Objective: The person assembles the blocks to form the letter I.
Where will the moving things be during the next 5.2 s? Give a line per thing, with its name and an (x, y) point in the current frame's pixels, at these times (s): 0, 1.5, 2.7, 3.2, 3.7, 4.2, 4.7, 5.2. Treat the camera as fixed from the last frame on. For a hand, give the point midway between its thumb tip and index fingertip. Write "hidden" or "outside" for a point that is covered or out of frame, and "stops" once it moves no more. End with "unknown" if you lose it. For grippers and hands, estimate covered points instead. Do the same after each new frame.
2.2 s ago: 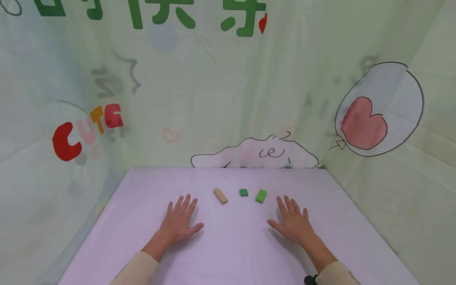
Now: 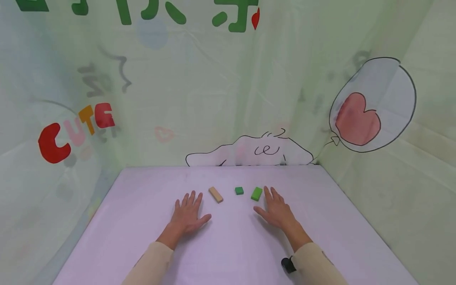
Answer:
left hand: (216, 203) (224, 199) (227, 199) (229, 199) unknown

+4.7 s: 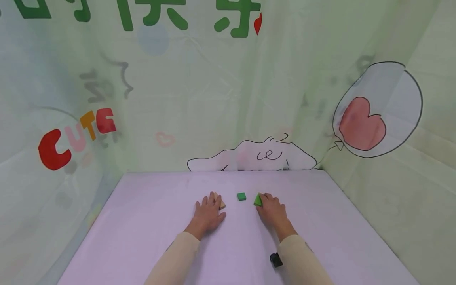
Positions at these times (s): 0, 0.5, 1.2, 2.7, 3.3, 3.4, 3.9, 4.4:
light green rectangular block: (258, 200) (258, 200) (258, 201) (257, 203) (255, 205) (255, 206) (251, 210) (248, 214)
right hand: (270, 201) (270, 200) (270, 201) (269, 203) (267, 205) (266, 206) (262, 210) (259, 214)

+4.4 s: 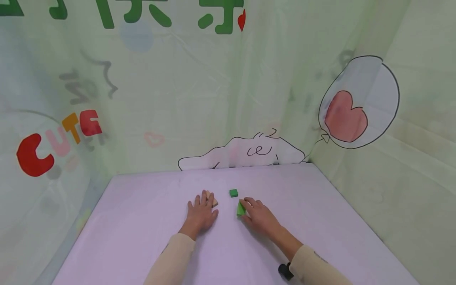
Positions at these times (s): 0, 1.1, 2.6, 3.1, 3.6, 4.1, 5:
light green rectangular block: (241, 209) (238, 216) (235, 226) (234, 230) (234, 236) (234, 238) (232, 242)
right hand: (251, 208) (248, 217) (245, 225) (244, 230) (243, 236) (243, 237) (242, 242)

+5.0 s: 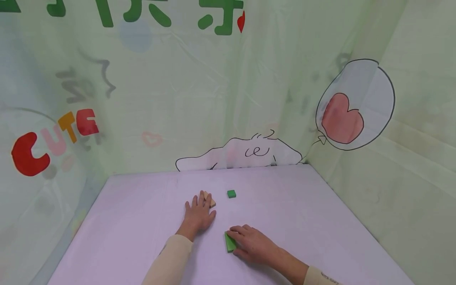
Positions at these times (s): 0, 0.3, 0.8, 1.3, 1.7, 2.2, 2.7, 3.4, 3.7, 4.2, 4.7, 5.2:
natural wood rectangular block: (209, 199) (209, 199) (209, 199) (209, 199) (209, 199) (209, 199) (211, 200) (211, 201) (214, 203) (220, 208) stops
left hand: (223, 202) (223, 202) (223, 202) (223, 203) (223, 203) (223, 201) (221, 199) (222, 200) (225, 201) (232, 207) (236, 209) (235, 209)
right hand: (240, 242) (240, 243) (240, 243) (239, 246) (238, 253) stops

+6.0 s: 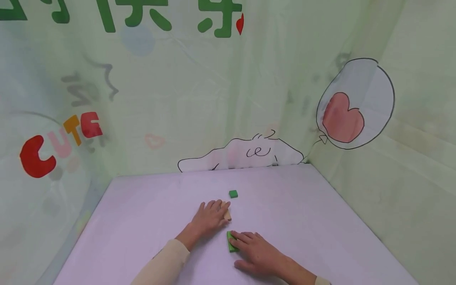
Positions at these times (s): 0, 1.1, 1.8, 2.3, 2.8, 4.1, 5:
natural wood rectangular block: (227, 212) (230, 219) (230, 221) (230, 221) hidden (230, 223) (230, 222)
left hand: (239, 211) (243, 219) stops

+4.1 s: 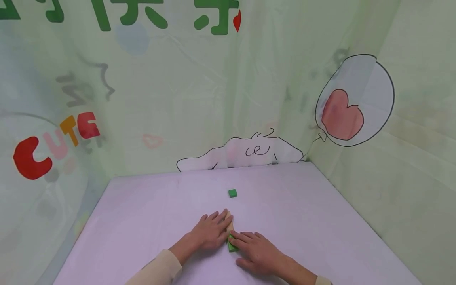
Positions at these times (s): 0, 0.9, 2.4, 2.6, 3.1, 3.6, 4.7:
right hand: (242, 250) (242, 250) (248, 227) (249, 220) (250, 212) (250, 206) (251, 199)

